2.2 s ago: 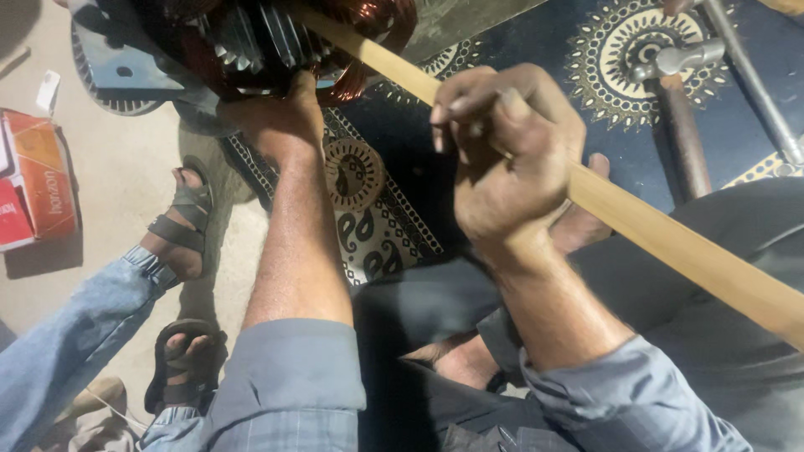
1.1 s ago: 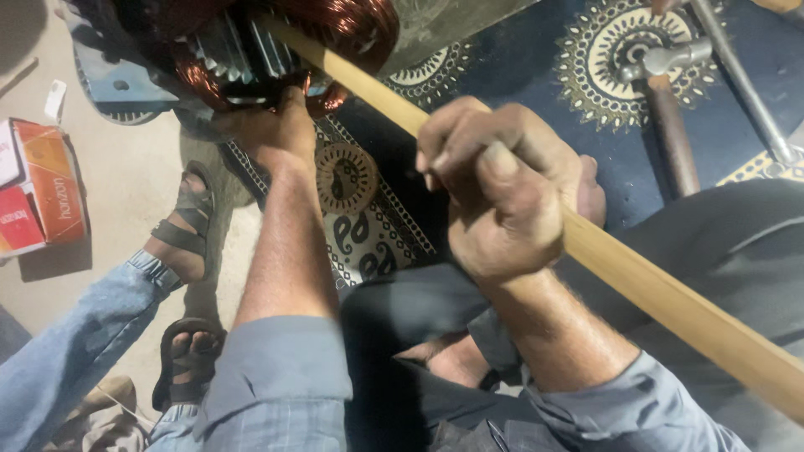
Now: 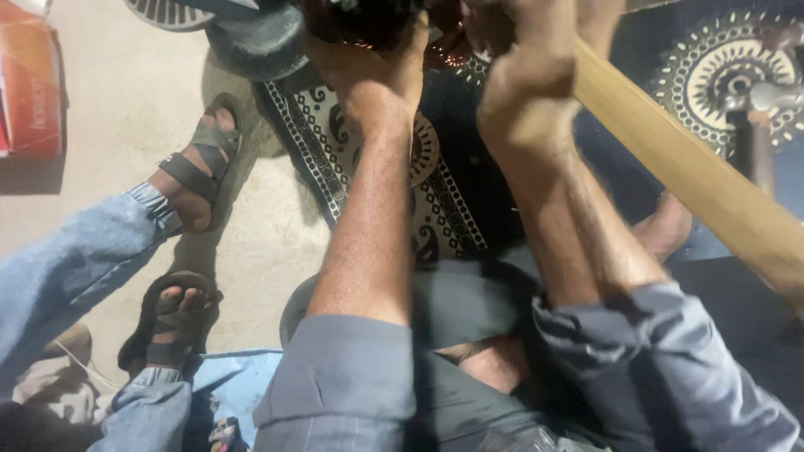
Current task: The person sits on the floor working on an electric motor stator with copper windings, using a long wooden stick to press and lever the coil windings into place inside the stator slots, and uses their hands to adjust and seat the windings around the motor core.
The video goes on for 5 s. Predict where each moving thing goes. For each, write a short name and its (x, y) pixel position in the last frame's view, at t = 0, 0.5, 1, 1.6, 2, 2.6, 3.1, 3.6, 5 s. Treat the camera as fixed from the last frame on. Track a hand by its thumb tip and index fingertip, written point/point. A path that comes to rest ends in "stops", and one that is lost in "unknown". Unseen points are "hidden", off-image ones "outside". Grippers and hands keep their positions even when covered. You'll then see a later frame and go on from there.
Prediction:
long wooden stick: (588, 73) (765, 270) (760, 193) (757, 286) (762, 306) (640, 117) (698, 292) outside (752, 273)
left hand: (424, 19)/(300, 22) (402, 13)/(305, 17) (398, 37)/(303, 30) (399, 8)/(284, 12) (387, 15)/outside (386, 34)/(292, 2) (399, 16)/(297, 14) (380, 25)/(298, 16) (397, 25)/(299, 11)
right hand: outside/(502, 17) (665, 171)/(601, 181) (690, 92)/(602, 111) (687, 151)/(610, 185) (688, 208)/(601, 230) (627, 14)/(539, 51) (635, 163)/(562, 195) outside/(718, 227) (701, 127)/(613, 170)

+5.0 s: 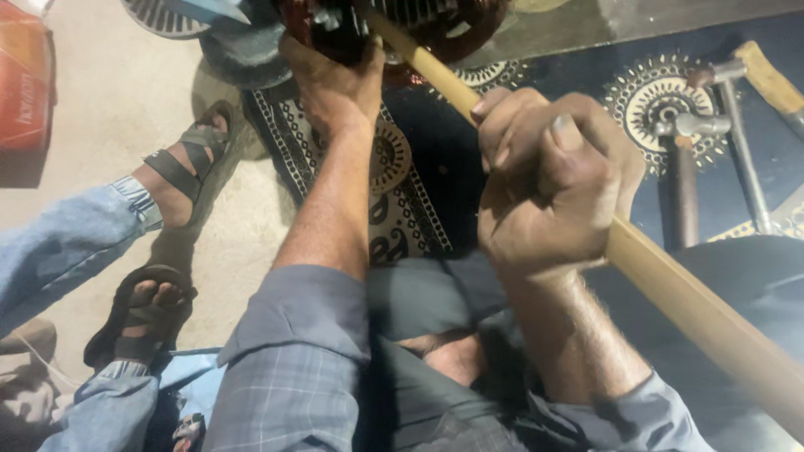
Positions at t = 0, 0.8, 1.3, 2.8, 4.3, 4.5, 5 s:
long wooden stick: (621, 244) (593, 204) (603, 311) (577, 187) (559, 239) (559, 255) (678, 320)
left hand: (375, 47)/(287, 29) (366, 51)/(284, 34) (361, 38)/(293, 40) (364, 58)/(281, 38) (364, 46)/(282, 38) (353, 50)/(286, 37) (348, 59)/(280, 32)
right hand: (577, 129)/(526, 165) (552, 108)/(508, 139) (563, 219)/(513, 238) (555, 104)/(502, 103) (515, 154)/(480, 154) (519, 184)/(484, 183) (612, 231)/(558, 234)

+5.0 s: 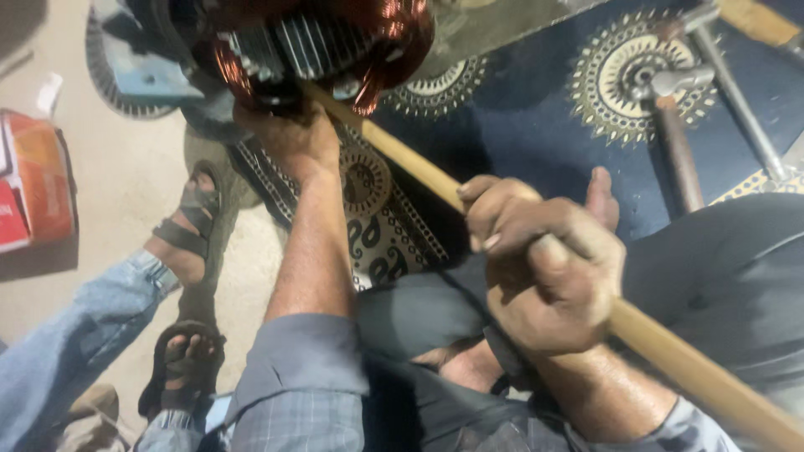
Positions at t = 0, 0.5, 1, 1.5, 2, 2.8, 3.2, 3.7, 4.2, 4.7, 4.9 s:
long wooden stick: (623, 319) (569, 235) (598, 290) (598, 276) (439, 138) (441, 140) (440, 137) (485, 214) (499, 271) (481, 288) (522, 312)
left hand: (307, 96)/(237, 89) (315, 99)/(241, 94) (308, 84)/(244, 96) (310, 103)/(256, 92) (317, 95)/(249, 90) (319, 97)/(242, 96) (318, 95)/(244, 97) (314, 85)/(246, 93) (306, 86)/(266, 89) (309, 90)/(262, 94) (311, 90)/(254, 101)
right hand: (542, 238)/(499, 245) (533, 168)/(479, 184) (539, 214)/(502, 237) (531, 204)/(489, 200) (381, 64)/(356, 70) (391, 69)/(368, 82) (387, 62)/(363, 79) (426, 146)/(397, 142) (438, 210)/(412, 205) (430, 242)/(406, 227) (467, 254)/(436, 242)

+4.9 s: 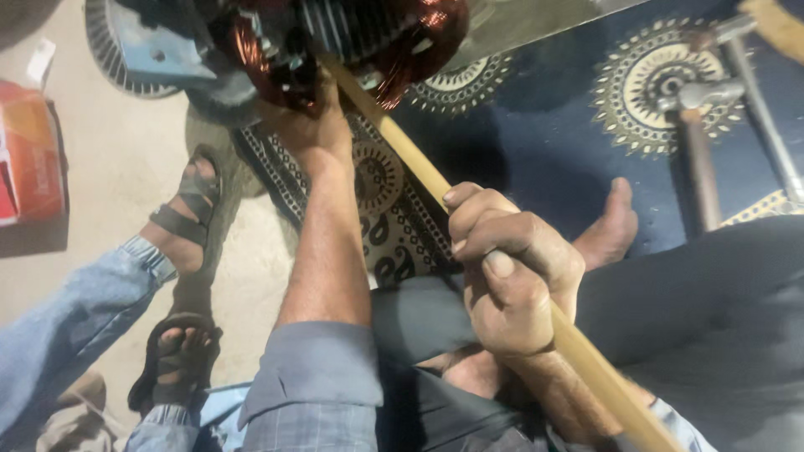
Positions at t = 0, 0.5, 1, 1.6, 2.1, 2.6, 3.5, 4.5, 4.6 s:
long wooden stick: (563, 334) (642, 323) (590, 291) (538, 240) (651, 261) (629, 245) (641, 282) (648, 273) (645, 271)
left hand: (327, 78)/(265, 86) (317, 69)/(267, 68) (314, 72)/(273, 72) (309, 62)/(262, 69) (312, 61)/(269, 71) (320, 63)/(259, 73) (312, 66)/(269, 71) (313, 73)/(253, 77) (314, 71)/(252, 76)
right hand: (504, 268)/(470, 253) (563, 247)/(516, 235) (523, 235)/(481, 222) (482, 165)/(447, 151) (583, 184)/(547, 185) (577, 168)/(546, 169) (576, 193)/(541, 195) (573, 200)/(542, 190) (573, 201)/(542, 192)

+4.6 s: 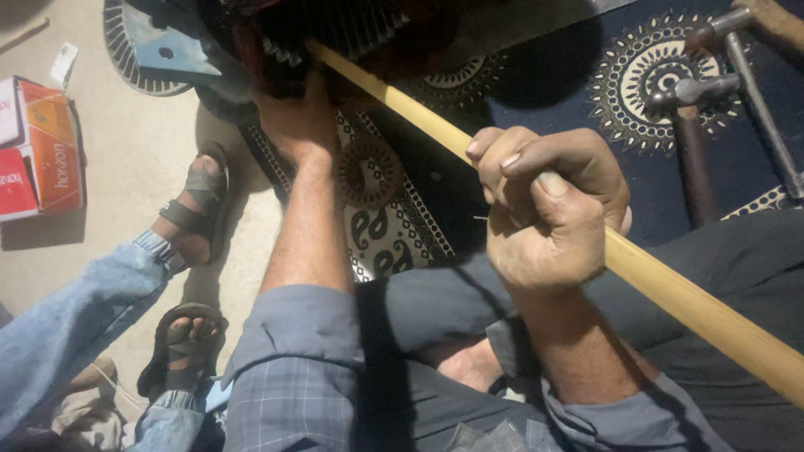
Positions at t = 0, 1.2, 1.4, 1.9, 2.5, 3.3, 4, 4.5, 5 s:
long wooden stick: (616, 251) (513, 233) (450, 218) (457, 252) (446, 203) (425, 161) (442, 153) (448, 129) (474, 150)
left hand: (319, 70)/(260, 75) (312, 71)/(255, 73) (316, 71)/(257, 71) (318, 67)/(258, 74) (340, 93)/(372, 116) (389, 61)/(392, 79) unknown
right hand: (550, 186)/(520, 177) (460, 175)/(446, 152) (406, 168)/(392, 147) (414, 186)/(399, 166) (402, 157)/(390, 120) (492, 338)/(496, 271) (493, 254)/(500, 201) (489, 212)/(499, 166) (539, 279)/(545, 212)

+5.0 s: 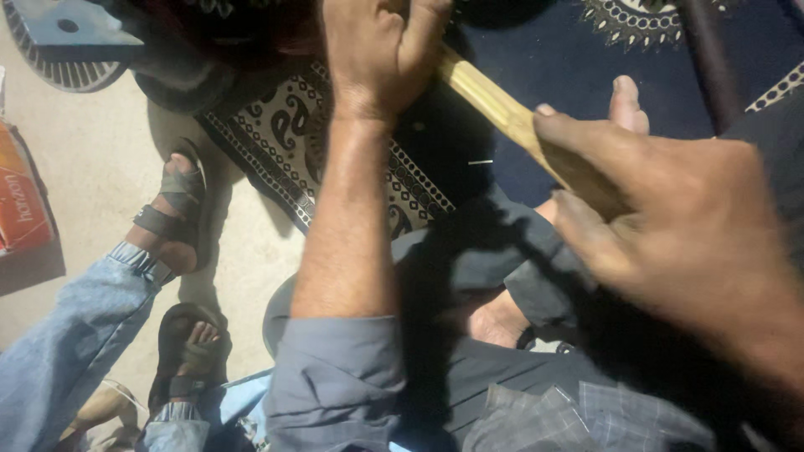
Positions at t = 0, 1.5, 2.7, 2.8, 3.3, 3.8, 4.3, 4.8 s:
long wooden stick: (450, 65) (395, 53) (506, 112) (502, 121) (477, 153) (530, 234) (509, 224) (581, 156)
left hand: outside/(425, 8) outside (501, 6)/(465, 60) (492, 10)/(459, 67) (451, 66)/(430, 110) (504, 151)/(470, 179) (479, 133)/(448, 167) (604, 165)/(538, 155)
right hand: (552, 204)/(547, 120) (553, 238)/(525, 159) (668, 294)/(691, 209) (660, 292)/(672, 221) outside/(631, 339) (690, 447)/(708, 423) outside/(664, 425) outside

